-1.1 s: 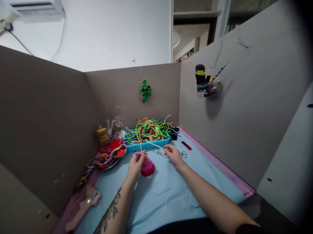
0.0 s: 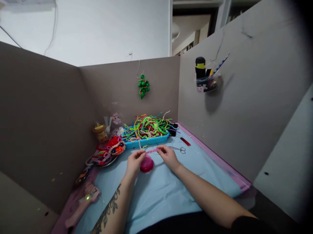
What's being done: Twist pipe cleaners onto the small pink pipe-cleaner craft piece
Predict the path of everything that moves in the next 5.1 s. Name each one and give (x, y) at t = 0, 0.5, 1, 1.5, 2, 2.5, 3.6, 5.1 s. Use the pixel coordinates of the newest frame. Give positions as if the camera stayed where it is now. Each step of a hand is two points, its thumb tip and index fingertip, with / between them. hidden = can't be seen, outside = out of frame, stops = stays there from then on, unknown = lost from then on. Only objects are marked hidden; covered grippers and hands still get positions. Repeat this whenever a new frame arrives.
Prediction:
left hand: (147, 154)/(145, 152) (147, 155)/(147, 152) (146, 154)/(146, 152) (151, 158)/(151, 155) (151, 158)/(154, 157) (151, 158)/(153, 160) (144, 154)/(145, 150) (147, 156)/(146, 152)
right hand: (158, 150)/(157, 149) (156, 154)/(155, 149) (155, 154)/(154, 152) (152, 159)/(150, 158) (154, 158)/(152, 158) (153, 158)/(152, 158) (156, 154)/(154, 150) (155, 153)/(156, 153)

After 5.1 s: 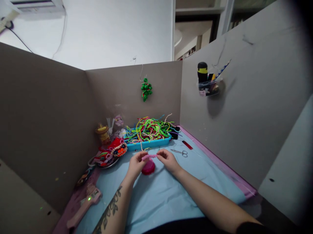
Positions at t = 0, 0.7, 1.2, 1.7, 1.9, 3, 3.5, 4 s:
left hand: (149, 158)/(148, 154) (146, 158)/(146, 155) (147, 162)/(149, 159) (147, 161)/(149, 158) (144, 159)/(146, 158) (148, 162)/(149, 161) (146, 161)/(149, 160) (143, 160)/(147, 159)
right hand: (157, 156)/(158, 155) (157, 156)/(158, 156) (156, 163)/(155, 163) (157, 163)/(156, 163) (157, 163)/(156, 163) (157, 161)/(156, 158) (157, 162)/(153, 161) (157, 163)/(152, 162)

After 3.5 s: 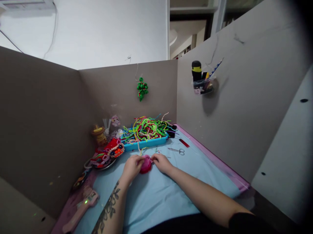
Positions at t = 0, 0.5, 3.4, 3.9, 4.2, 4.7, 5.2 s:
right hand: (155, 161)/(151, 161) (155, 162)/(149, 162) (98, 159)/(95, 158) (100, 155)/(96, 155) (104, 151)/(97, 151) (125, 145)/(119, 146) (147, 162)/(142, 156)

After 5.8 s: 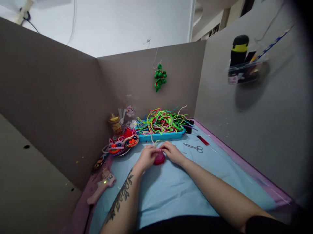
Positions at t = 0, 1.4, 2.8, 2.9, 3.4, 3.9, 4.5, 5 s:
right hand: (162, 149)/(160, 151) (160, 149)/(159, 148) (163, 152)/(160, 151) (163, 153)/(160, 151) (163, 153)/(162, 152) (159, 155)/(161, 154) stops

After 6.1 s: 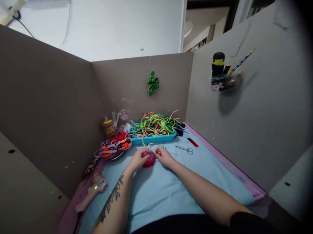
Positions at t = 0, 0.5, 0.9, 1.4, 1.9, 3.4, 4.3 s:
left hand: (149, 156)/(152, 153) (149, 157)/(152, 153) (149, 157)/(150, 149) (148, 157)/(152, 152) (147, 155)/(150, 150) (146, 154)/(147, 149) (146, 150)/(147, 149)

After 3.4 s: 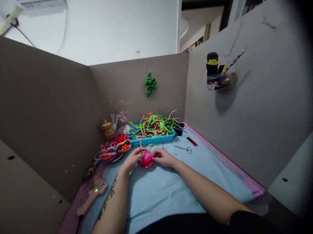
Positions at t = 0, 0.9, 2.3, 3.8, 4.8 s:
left hand: (145, 155)/(146, 151) (145, 152)/(146, 150) (149, 162)/(148, 150) stops

